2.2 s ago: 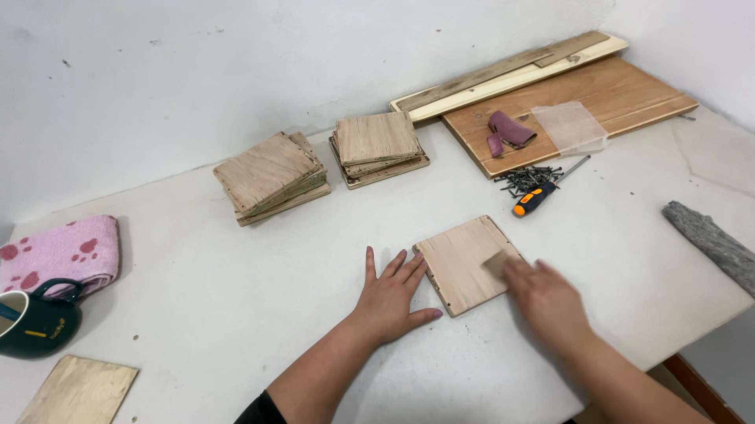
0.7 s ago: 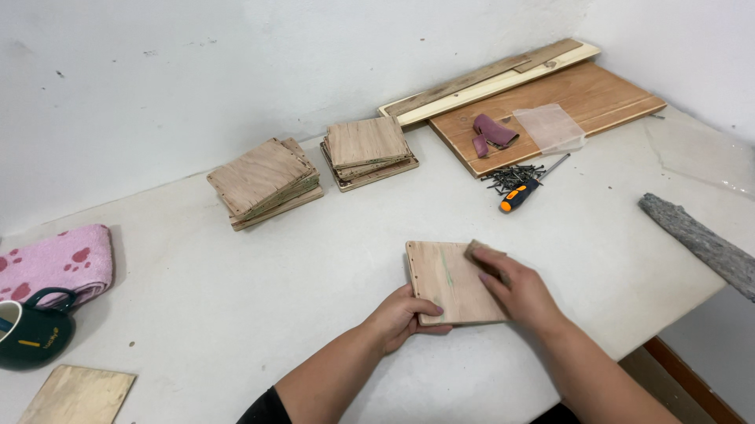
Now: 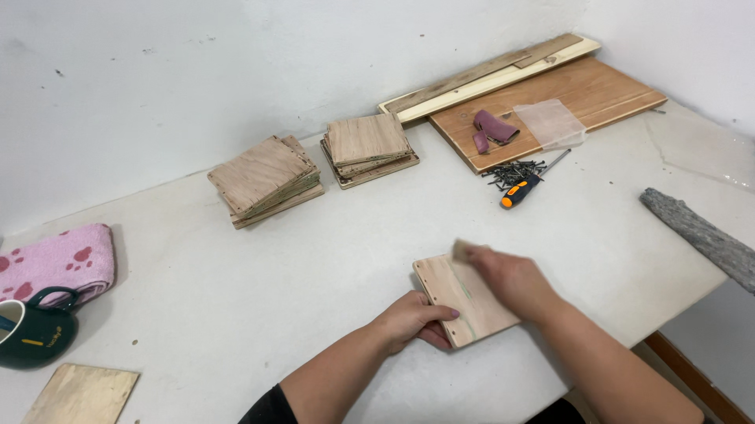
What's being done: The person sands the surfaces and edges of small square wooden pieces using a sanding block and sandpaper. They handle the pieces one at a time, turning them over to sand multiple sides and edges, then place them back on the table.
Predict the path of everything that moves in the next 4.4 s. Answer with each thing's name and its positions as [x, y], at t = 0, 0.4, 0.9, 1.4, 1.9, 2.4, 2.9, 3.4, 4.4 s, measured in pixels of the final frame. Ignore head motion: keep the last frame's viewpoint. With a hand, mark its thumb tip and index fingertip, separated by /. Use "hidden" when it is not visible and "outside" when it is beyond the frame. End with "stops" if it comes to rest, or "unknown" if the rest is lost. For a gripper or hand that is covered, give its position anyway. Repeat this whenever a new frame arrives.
small folded sandpaper piece: [465, 251] [479, 243] [455, 302] [492, 274] [493, 289] [469, 325] [497, 275] [477, 269] [520, 237]
left hand: [457, 315]/[462, 317] [457, 315]/[460, 318] [453, 332]/[464, 314] [455, 333]/[467, 308] [448, 327]/[461, 306] [451, 345]/[468, 316] [450, 342]/[464, 311] [450, 341]/[464, 312] [456, 335]/[461, 305]
right hand: [478, 274]/[466, 253] [483, 254]/[484, 253] [475, 324]/[464, 313] [501, 291]/[498, 280] [500, 312]/[493, 298] [484, 350]/[471, 339] [507, 293]/[502, 285] [487, 287]/[480, 279] [522, 234]/[525, 231]

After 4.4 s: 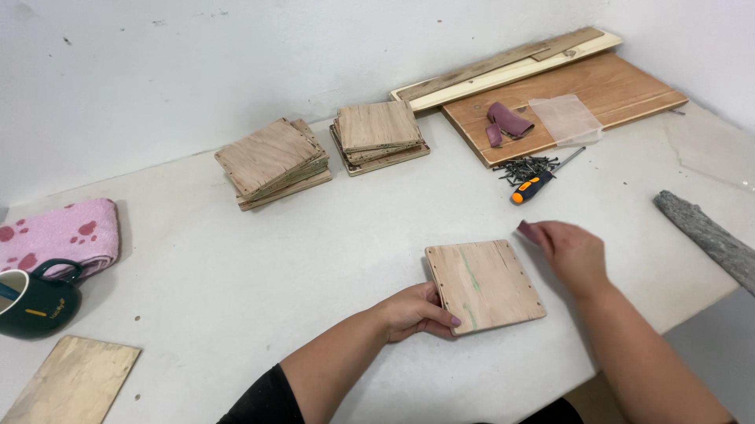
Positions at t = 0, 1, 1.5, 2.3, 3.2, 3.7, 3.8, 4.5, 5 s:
small folded sandpaper piece: [530, 232] [470, 253] [447, 261] [496, 258] [503, 268] [499, 276] [499, 276] [499, 276] [496, 267]
thin wood splinter: hidden hidden hidden hidden [404, 252] [470, 292] [479, 285] [541, 236] [541, 236]
left hand: [461, 328]/[467, 298] [462, 321]/[470, 297] [462, 324]/[471, 303] [461, 317]/[468, 290] [389, 259]/[388, 279] [435, 295]/[427, 313] [435, 297]/[423, 314] [453, 332]/[430, 246] [462, 343]/[444, 241]
right hand: [532, 229]/[535, 227] [485, 267]/[471, 253] [460, 280]/[446, 266] [510, 276]/[496, 262] [518, 287]/[503, 272] [478, 312]/[474, 274] [474, 308]/[469, 301] [523, 288]/[524, 252] [510, 275]/[506, 272]

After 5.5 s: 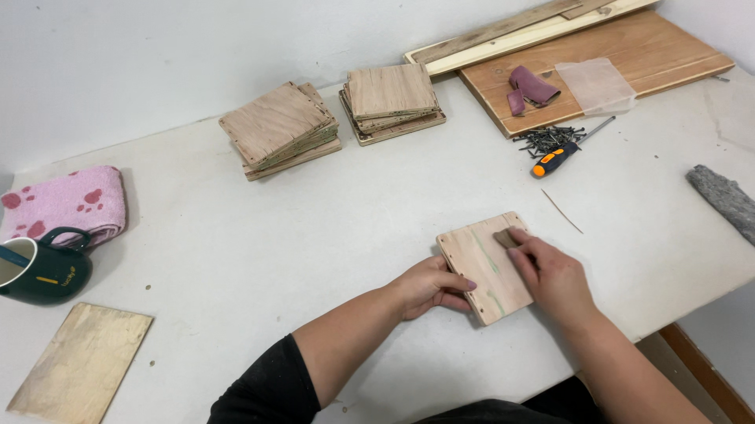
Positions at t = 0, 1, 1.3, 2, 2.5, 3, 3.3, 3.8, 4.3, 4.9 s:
square plywood piece with green streak: [492, 267] [492, 263] [491, 262] [488, 257] stops
small folded sandpaper piece: [506, 238] [508, 224] [513, 240] [517, 242] [494, 228] [455, 255] [478, 227] [464, 230] [483, 227] [509, 232]
right hand: [509, 252]/[517, 257] [511, 234]/[524, 238] [517, 255]/[528, 261] [512, 259]/[524, 265] [489, 236]/[502, 240] [450, 267]/[464, 273] [472, 236]/[485, 238] [463, 238]/[475, 246] [481, 238]/[491, 242] [511, 247]/[516, 243]

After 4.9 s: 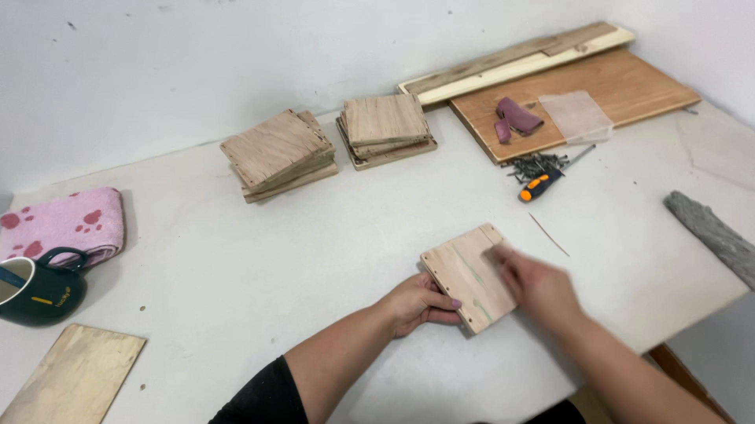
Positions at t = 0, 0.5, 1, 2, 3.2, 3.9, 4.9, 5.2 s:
small folded sandpaper piece: [495, 256] [483, 234] [475, 317] [495, 239] [466, 261] [423, 244] [459, 197] [452, 199]
left hand: [463, 307]/[465, 284] [461, 306]/[466, 282] [453, 310]/[462, 292] [457, 302]/[456, 279] [441, 281]/[443, 251] [445, 289]/[442, 255] stops
right hand: [500, 270]/[504, 266] [481, 242]/[490, 242] [489, 335]/[480, 324] [494, 249]/[505, 251] [465, 276]/[475, 277] [419, 257]/[429, 259] [456, 210]/[464, 211] [447, 220]/[458, 221]

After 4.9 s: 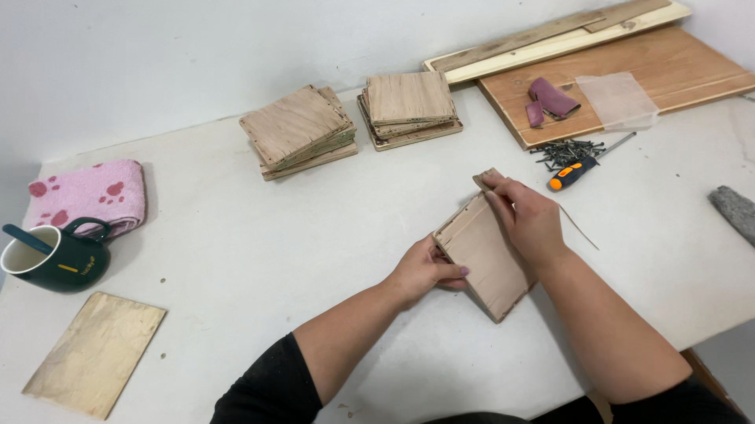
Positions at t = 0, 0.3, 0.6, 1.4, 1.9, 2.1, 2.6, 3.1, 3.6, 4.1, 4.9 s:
square plywood piece with green streak: [490, 254] [490, 255] [494, 255] [490, 247] [491, 234] [492, 236] [495, 237] [497, 237] [496, 234] [489, 232] [488, 242]
small folded sandpaper piece: [486, 180] [479, 182] [483, 186] [536, 206] [564, 218] [557, 220] [523, 206] [523, 203] [540, 189] [510, 193] [476, 226]
left hand: [467, 274]/[464, 239] [467, 274]/[465, 242] [468, 275]/[465, 244] [463, 260]/[464, 229] [470, 260]/[475, 232] [470, 260]/[477, 230] [478, 258]/[470, 257] [480, 259]/[470, 256] [475, 258]/[473, 248] [471, 254]/[465, 247] [468, 261]/[467, 251]
right hand: [482, 194]/[491, 195] [472, 204]/[483, 205] [483, 192]/[496, 195] [520, 239]/[526, 219] [577, 200]/[575, 204] [554, 221]/[566, 201] [509, 210]/[508, 198] [517, 204]/[523, 198] [532, 194]/[536, 188] [504, 200]/[510, 196] [475, 230]/[479, 234]

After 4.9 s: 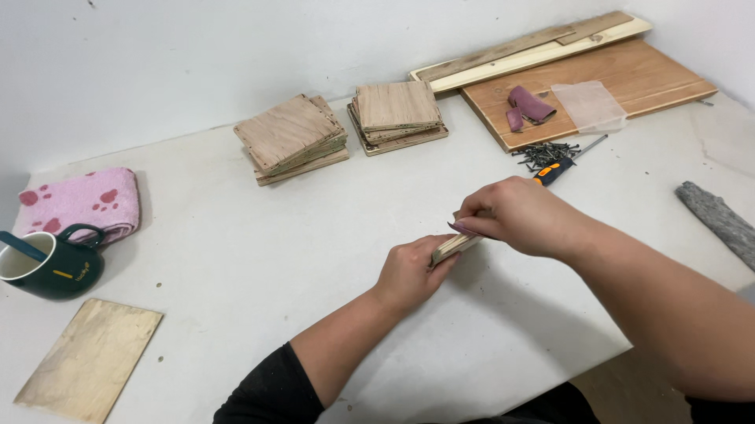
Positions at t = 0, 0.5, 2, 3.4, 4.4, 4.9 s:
square plywood piece with green streak: [472, 236] [465, 225] [469, 235] [475, 241] [469, 225] [426, 237]
small folded sandpaper piece: [460, 220] [503, 182] [515, 195] [537, 223] [436, 222] [510, 185]
left hand: [455, 255]/[453, 245] [443, 248]/[437, 239] [443, 238]/[444, 219] [444, 249]/[441, 237] [440, 243]/[428, 244] [408, 226]/[398, 216]
right hand: [460, 224]/[463, 228] [497, 192]/[501, 185] [506, 233]/[513, 200] [537, 228]/[523, 216] [434, 240]/[427, 225] [508, 188]/[503, 185]

